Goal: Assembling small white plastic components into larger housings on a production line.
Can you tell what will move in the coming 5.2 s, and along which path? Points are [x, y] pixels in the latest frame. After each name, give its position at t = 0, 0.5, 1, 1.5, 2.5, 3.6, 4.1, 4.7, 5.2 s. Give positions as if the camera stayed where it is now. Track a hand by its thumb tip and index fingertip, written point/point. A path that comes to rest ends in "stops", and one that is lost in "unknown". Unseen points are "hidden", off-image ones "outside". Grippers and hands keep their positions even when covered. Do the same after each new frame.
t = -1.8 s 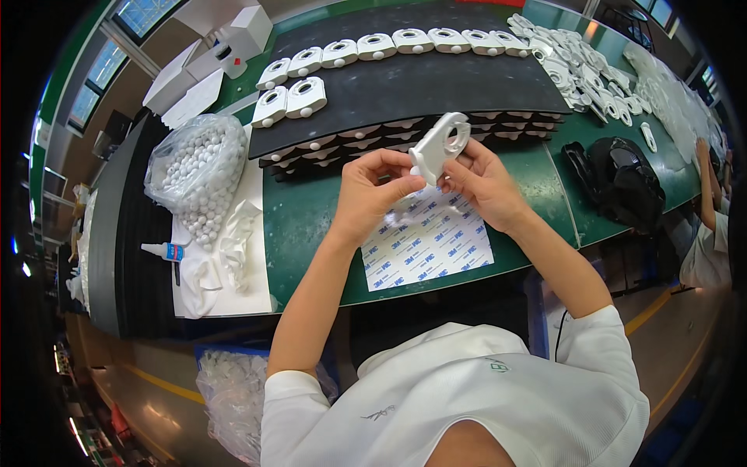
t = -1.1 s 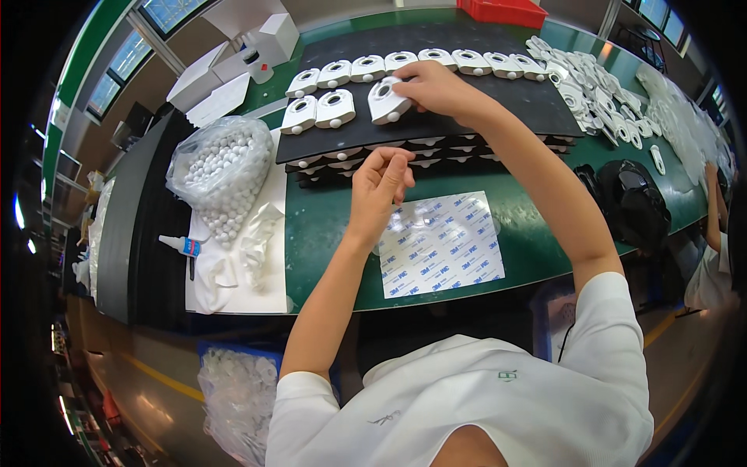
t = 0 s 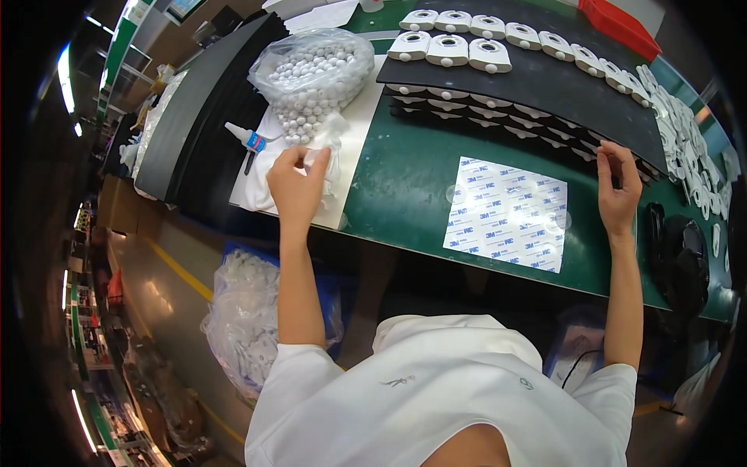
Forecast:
crumpled white tissue: [328, 152] [429, 236] [473, 231] [482, 253] [500, 212] hidden hidden hidden hidden
white plastic housing: hidden hidden hidden hidden hidden hidden hidden [703, 180] [619, 204]
left hand: [325, 154]/[314, 158] [443, 211]/[435, 174] [482, 207]/[485, 196] [494, 210]/[498, 205] [485, 198]/[486, 173] [429, 185]/[429, 169] [435, 189]/[437, 178] [419, 165]/[416, 150] [281, 54]/[272, 51]

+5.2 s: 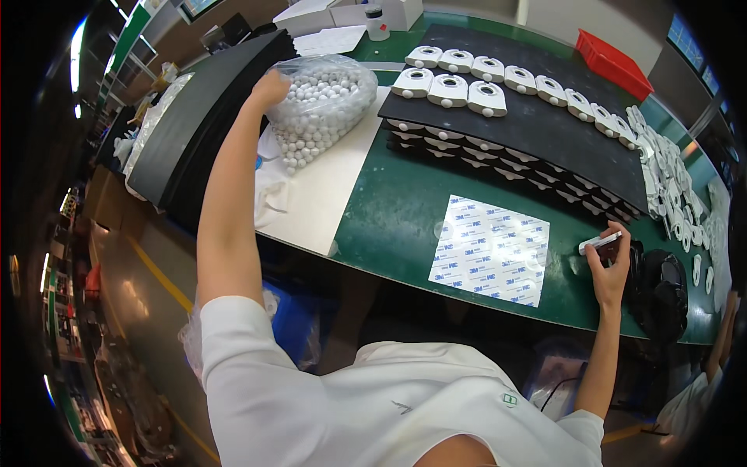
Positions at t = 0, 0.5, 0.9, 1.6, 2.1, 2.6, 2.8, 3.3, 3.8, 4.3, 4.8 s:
white plastic housing: [600, 242] [599, 241] [596, 243] [517, 212] [509, 214] [500, 221] [536, 207] [547, 222] [565, 194] [555, 193] [538, 126]
handful of small white balls: hidden hidden [271, 53] [482, 173] [479, 174] [478, 175] [481, 178] [479, 197] [482, 208] [503, 193] [497, 186]
left hand: [287, 73]/[279, 69] [308, 79]/[299, 73] [275, 41]/[283, 45] [501, 137]/[514, 149] [500, 150]/[510, 142] [499, 153]/[505, 146] [505, 154]/[507, 153] [518, 179]/[523, 166] [526, 191]/[527, 183] [532, 210]/[519, 200] [529, 195]/[513, 192]
right hand: [590, 247]/[609, 223] [589, 248]/[608, 224] [587, 249]/[604, 228] [529, 222]/[527, 214] [523, 221]/[522, 215] [517, 226]/[516, 216] [537, 214]/[532, 206] [554, 231]/[562, 229] [566, 202]/[566, 190] [557, 203]/[553, 186] [555, 143]/[553, 124]

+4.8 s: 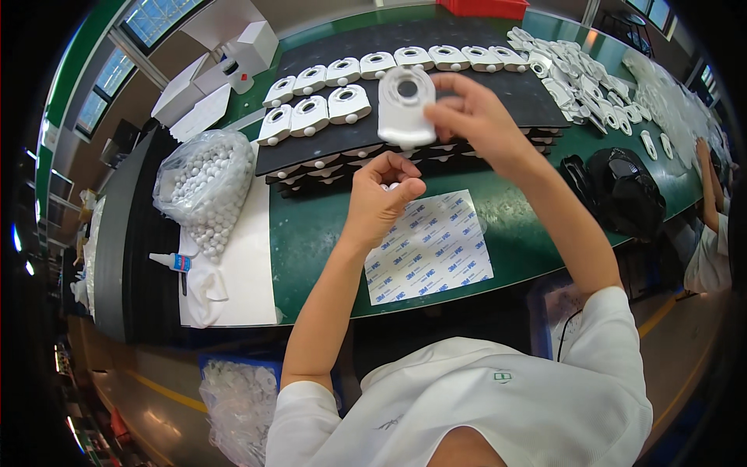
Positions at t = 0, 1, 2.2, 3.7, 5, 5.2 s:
white plastic housing: [406, 105] [393, 94] stops
handful of small white balls: [391, 187] [387, 207] [379, 202] [380, 203] [396, 183] [396, 187]
left hand: [426, 179]/[411, 183] [403, 189]/[411, 165] [399, 158]/[406, 143] [402, 164]/[407, 154] [433, 189]/[427, 169] [442, 203]/[435, 183]
right hand: [429, 113]/[422, 94] [577, 100]/[550, 72] [497, 176]/[489, 165] [471, 181]/[457, 168] [472, 169]/[464, 153] [471, 178]/[463, 160]

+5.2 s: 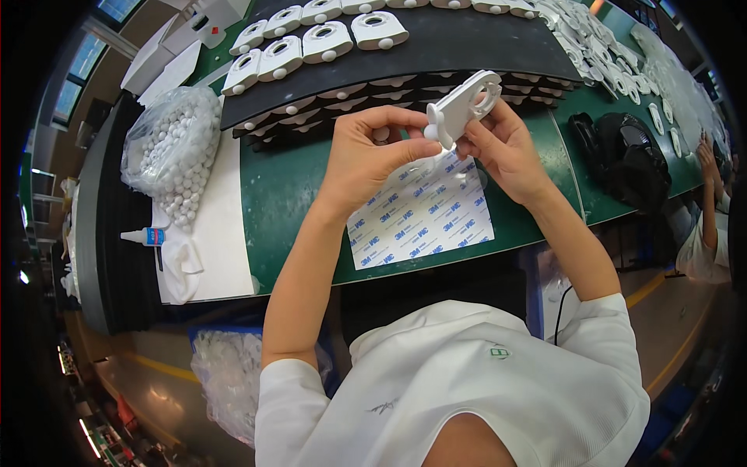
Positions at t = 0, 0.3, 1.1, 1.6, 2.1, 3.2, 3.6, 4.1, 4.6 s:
handful of small white balls: [381, 134] [381, 131] [352, 158] [347, 162] [337, 159] [339, 156] [340, 158] [355, 172] [360, 172]
white plastic housing: [462, 107] [471, 100] [427, 25] stops
white plastic housing: hidden hidden hidden [567, 43] [574, 85] [416, 143] [405, 156] [476, 120] [456, 151]
left hand: [436, 153]/[427, 129] [437, 153]/[428, 117] [366, 108]/[381, 97] [357, 91]/[382, 95] [355, 87]/[364, 86] [345, 86]/[359, 80] [353, 88]/[361, 74] [395, 112]/[399, 100] [403, 112]/[409, 97]
right hand: [470, 125]/[460, 105] [483, 108]/[478, 74] [495, 4]/outside [568, 58]/[579, 46] [575, 96]/[575, 86] [433, 148]/[430, 137] [425, 160]/[417, 147] [474, 124]/[470, 109] [477, 162]/[484, 162]

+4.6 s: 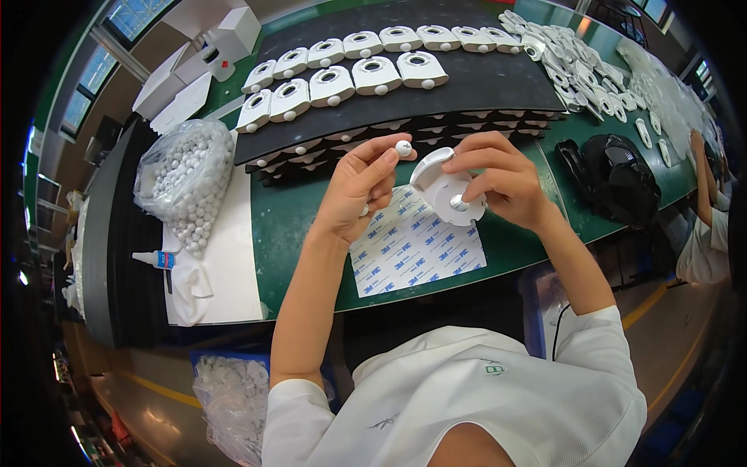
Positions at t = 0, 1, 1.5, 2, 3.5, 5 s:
handful of small white balls: [363, 208] [381, 182] [367, 189] [355, 195] [354, 193] [361, 203]
white plastic housing: [448, 187] [444, 146] [457, 91] [466, 65] stops
white plastic housing: hidden hidden hidden hidden [422, 167] [456, 152]
left hand: [401, 154]/[406, 139] [428, 186]/[418, 163] [417, 182]/[415, 158] [374, 172]/[376, 141] [360, 133]/[372, 135] [386, 147]/[395, 135]
right hand: [469, 196]/[474, 196] [453, 158]/[444, 140] [483, 102]/[480, 69] [477, 57]/[475, 53] [439, 182]/[430, 165] [456, 162]/[446, 149]

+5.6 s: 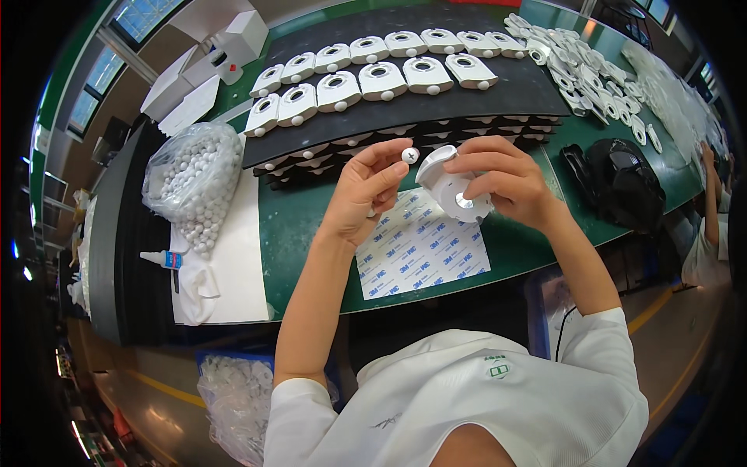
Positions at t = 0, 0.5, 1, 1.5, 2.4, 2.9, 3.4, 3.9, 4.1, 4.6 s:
handful of small white balls: [370, 211] hidden hidden hidden hidden hidden [247, 332] hidden hidden hidden
white plastic housing: [454, 184] [460, 142] [465, 144] [456, 145] [348, 172] [328, 208] [311, 248] [321, 244] [350, 207] [510, 75]
smooth white wiping cloth: [195, 290] [195, 290] [195, 290] [195, 290] [195, 290] [193, 288] [309, 301] [322, 297] [284, 291] [207, 264]
left hand: [406, 167]/[408, 145] [417, 173]/[418, 157] [431, 177]/[428, 164] [427, 178]/[424, 164] [215, 263]/[202, 255] [166, 292]/[169, 293] [278, 303]/[266, 287] [298, 278]/[292, 274] [245, 281]/[242, 281] [168, 250]/[162, 242]
right hand: [474, 189]/[477, 191] [466, 149]/[456, 135] [471, 152]/[462, 134] [463, 154]/[451, 140] [371, 183]/[355, 166] [347, 212]/[330, 192] [317, 235]/[316, 214] [330, 233]/[320, 209] [372, 192]/[351, 163] [524, 62]/[515, 60]

